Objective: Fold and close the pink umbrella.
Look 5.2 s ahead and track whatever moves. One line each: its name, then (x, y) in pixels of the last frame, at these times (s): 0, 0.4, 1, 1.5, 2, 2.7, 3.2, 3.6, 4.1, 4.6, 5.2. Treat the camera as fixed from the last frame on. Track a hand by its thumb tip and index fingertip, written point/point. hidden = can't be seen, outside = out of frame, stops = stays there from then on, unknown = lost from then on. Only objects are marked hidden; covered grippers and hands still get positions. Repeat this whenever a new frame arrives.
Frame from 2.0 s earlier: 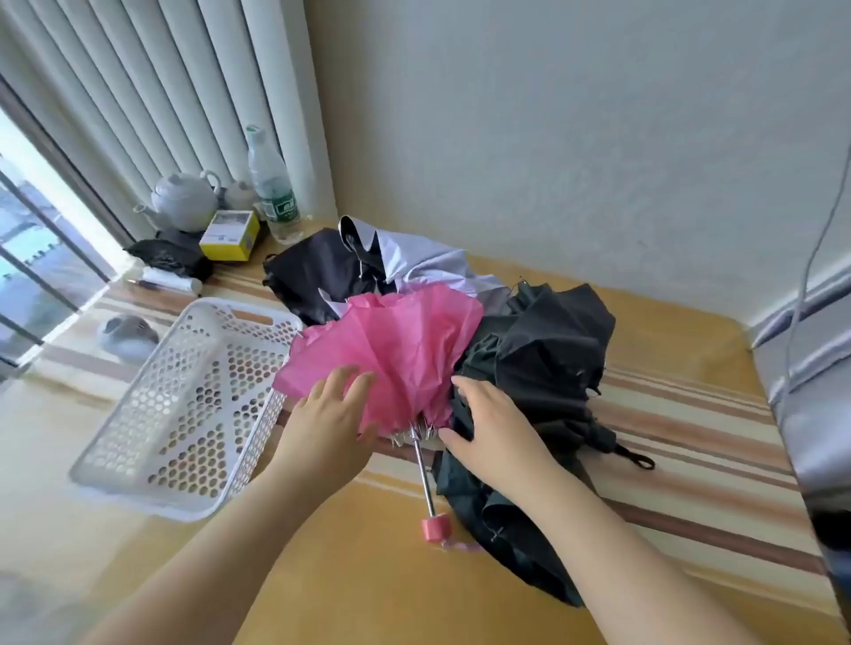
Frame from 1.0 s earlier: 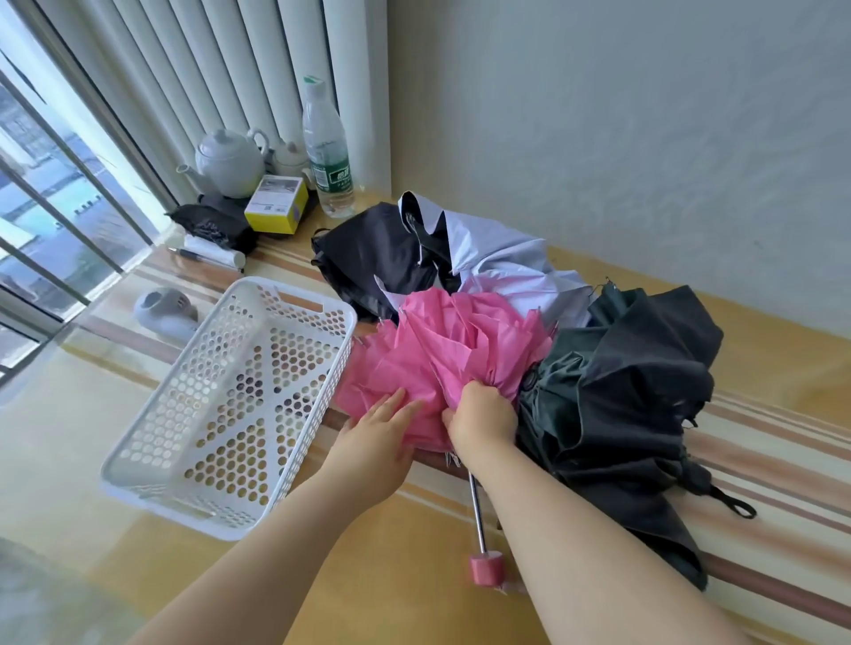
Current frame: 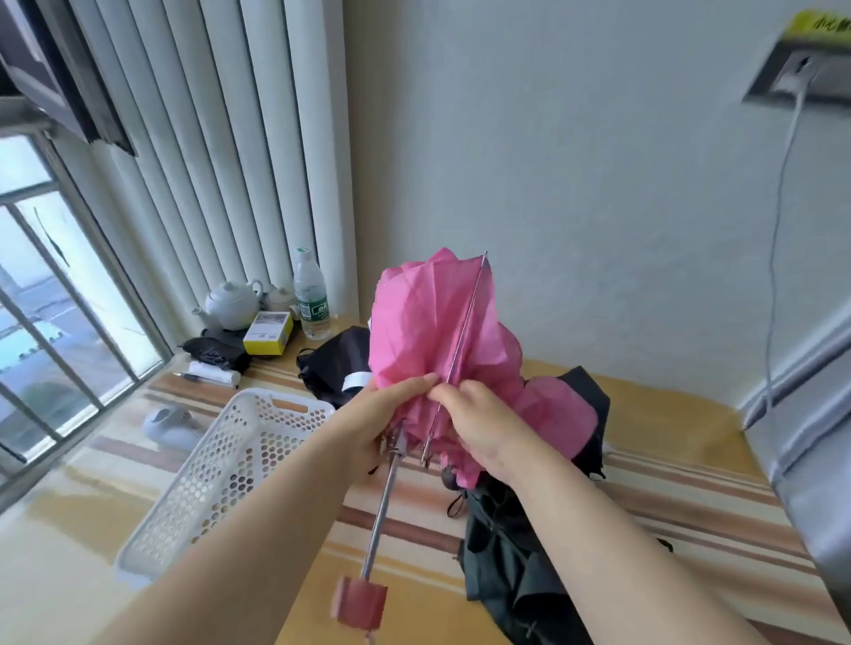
pink folding umbrella: (439, 356) (470, 348) (502, 358) (515, 327) (514, 337) (510, 331) (516, 322) (535, 304) (546, 277) (501, 289) (487, 305)
left hand: (443, 386)/(443, 390) (456, 380)/(457, 387) (497, 375)/(496, 385) (506, 389)/(503, 380) (530, 337)/(485, 325) (499, 351)/(501, 335) (497, 399)/(465, 361) (554, 568)/(521, 510) (532, 518)/(518, 466) (552, 446)/(518, 438) (571, 415)/(504, 406)
right hand: (417, 385)/(408, 407) (507, 361)/(544, 359) (507, 370)/(509, 371) (479, 340)/(482, 351) (487, 364)/(571, 321) (496, 375)/(493, 336) (529, 354)/(538, 310) (546, 331)/(559, 286) (558, 317)/(570, 271) (518, 334)/(520, 285) (505, 342)/(515, 295)

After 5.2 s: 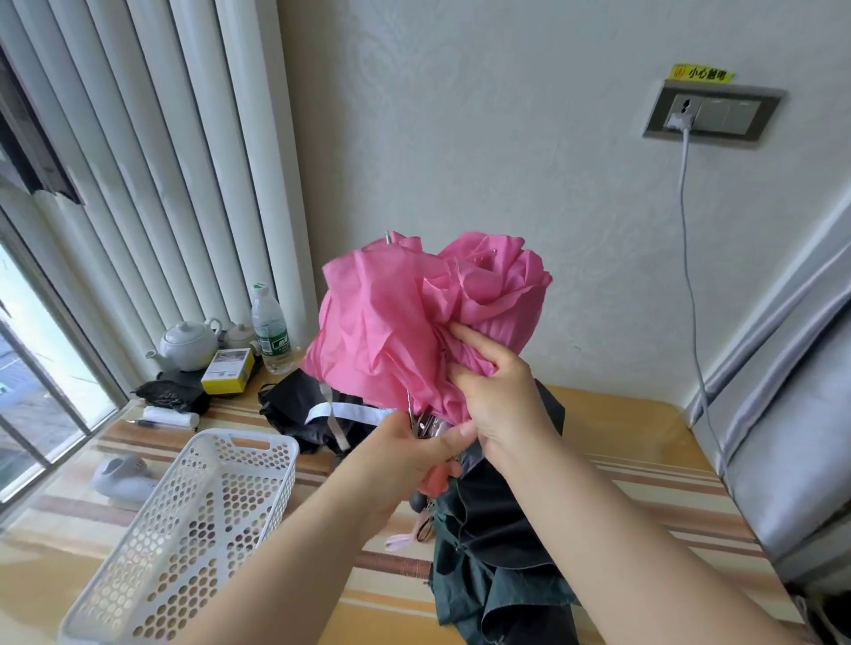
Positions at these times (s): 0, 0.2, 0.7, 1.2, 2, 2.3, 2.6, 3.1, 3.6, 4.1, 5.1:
pink folding umbrella: (423, 330) (440, 339) (433, 327) (425, 329) (410, 359) (402, 353) (399, 351) (395, 351) (373, 377) (346, 368) (336, 331)
left hand: (495, 424)/(448, 423) (473, 452)/(386, 361) (455, 439)/(410, 349) (453, 439)/(414, 343) (420, 464)/(372, 366) (425, 438)/(380, 362) (414, 436)/(390, 362) (398, 422)/(386, 358) (357, 447)/(347, 381) (341, 436)/(325, 369) (350, 403)/(317, 336)
right hand: (444, 363)/(446, 319) (452, 368)/(459, 328) (432, 362)/(435, 320) (430, 371)/(433, 331) (458, 405)/(470, 362) (421, 423)/(416, 394) (428, 417)/(424, 373) (511, 348)/(574, 303) (522, 315)/(490, 346) (479, 403)/(467, 286) (523, 351)/(509, 324)

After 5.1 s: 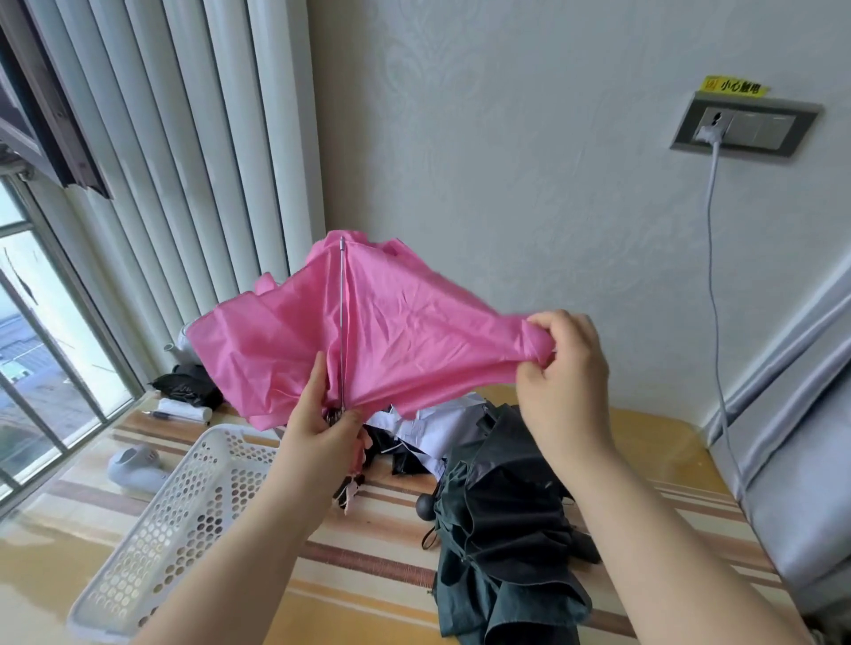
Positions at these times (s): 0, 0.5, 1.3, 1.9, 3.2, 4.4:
pink folding umbrella: (352, 335) (364, 331) (362, 310) (364, 326) (418, 333) (418, 314)
left hand: (363, 408)/(334, 339) (394, 397)/(344, 336) (382, 400)/(355, 327) (390, 412)/(328, 325) (434, 419)/(445, 395) (443, 420)/(441, 407)
right hand: (541, 363)/(527, 336) (488, 367)/(505, 328) (540, 361)/(516, 310) (523, 358)/(507, 371) (430, 382)/(445, 359) (431, 390)/(449, 349)

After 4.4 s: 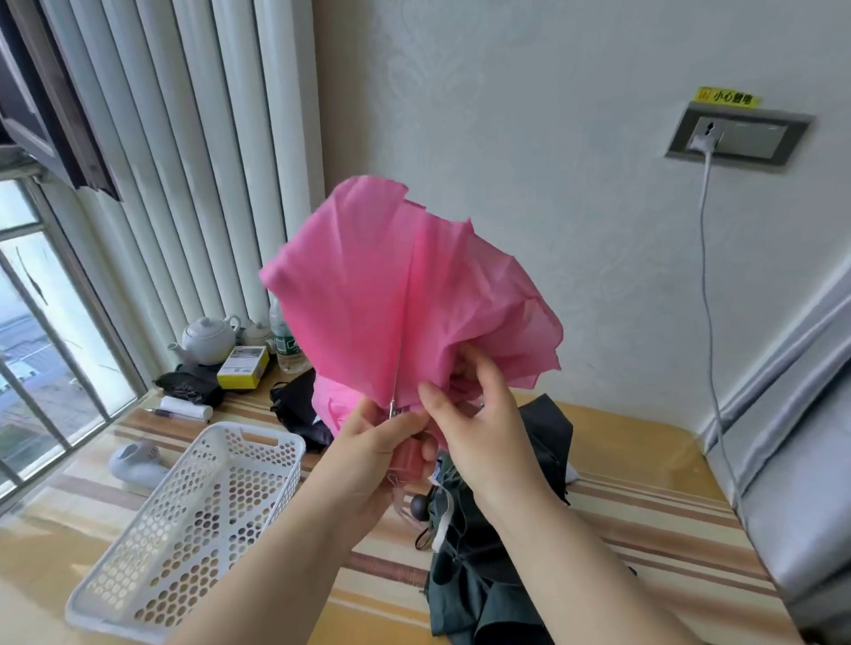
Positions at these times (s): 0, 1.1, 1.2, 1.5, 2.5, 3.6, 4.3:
pink folding umbrella: (410, 313) (363, 341) (372, 342) (374, 345) (385, 338) (373, 322) (354, 322)
left hand: (433, 416)/(431, 404) (386, 441)/(374, 448) (391, 451)/(371, 444) (376, 446)/(357, 423) (372, 382)/(393, 419) (375, 379)/(380, 387) (392, 379)/(393, 400)
right hand: (421, 386)/(439, 346) (502, 289)/(499, 318) (476, 313)/(487, 343) (494, 304)/(504, 368) (492, 299)/(478, 341) (516, 303)/(509, 296) (442, 321)/(489, 298)

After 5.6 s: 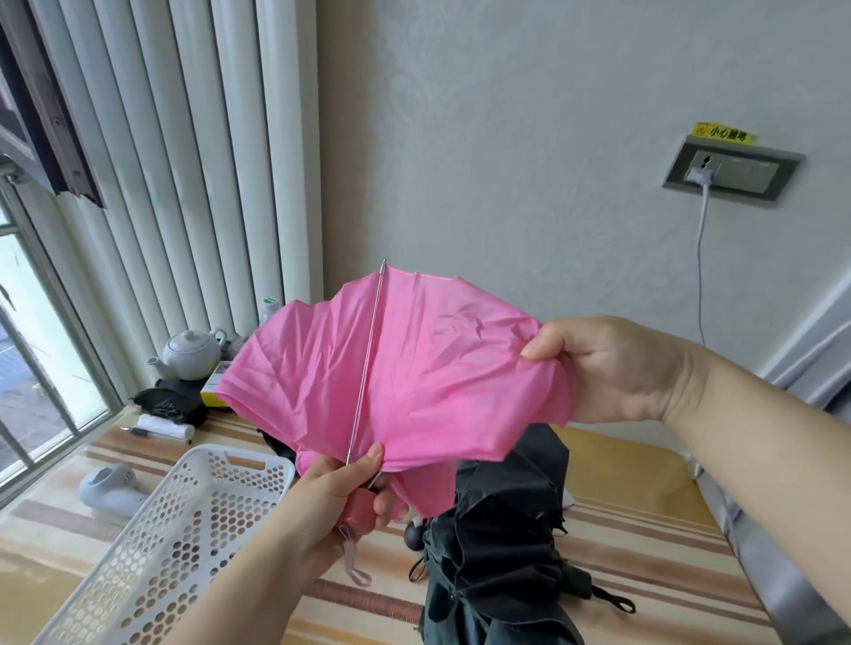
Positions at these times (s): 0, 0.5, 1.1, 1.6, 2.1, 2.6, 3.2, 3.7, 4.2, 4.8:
pink folding umbrella: (379, 372) (371, 383) (374, 395) (404, 416) (383, 398) (375, 376) (362, 373) (406, 370) (380, 377) (373, 399)
left hand: (394, 455)/(383, 487) (406, 476)/(390, 508) (408, 503)/(386, 536) (407, 534)/(391, 550) (363, 453)/(383, 508) (367, 431)/(374, 456) (358, 430)/(369, 447) (352, 421)/(422, 483) (406, 482)/(412, 492) (388, 466)/(365, 482)
right hand: (519, 379)/(451, 390) (573, 281)/(568, 333) (491, 343)/(492, 341) (492, 357)/(485, 359) (548, 353)/(515, 363) (540, 458)/(479, 408) (462, 383)/(456, 380) (337, 354)/(304, 362) (372, 459)/(344, 428) (555, 395)/(586, 368)

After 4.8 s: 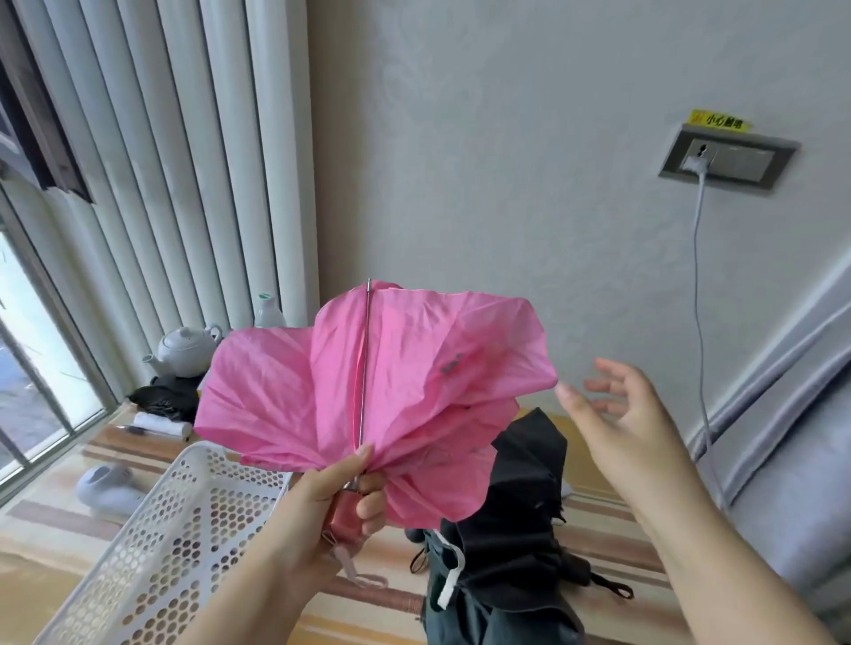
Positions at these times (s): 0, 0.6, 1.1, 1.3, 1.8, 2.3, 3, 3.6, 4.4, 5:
pink folding umbrella: (372, 392) (377, 402) (383, 415) (390, 415) (405, 411) (396, 390) (409, 385) (355, 364) (361, 373) (392, 385)
left hand: (388, 459)/(365, 476) (400, 484)/(374, 506) (386, 506)/(357, 518) (367, 481)/(352, 509) (393, 484)/(357, 505) (394, 466)/(354, 479) (373, 447)/(351, 469) (386, 427)/(383, 453) (403, 433)/(401, 456) (421, 476)/(405, 487)
right hand: (555, 386)/(585, 358) (510, 343)/(517, 372) (482, 403)/(456, 428) (559, 485)/(488, 495) unknown

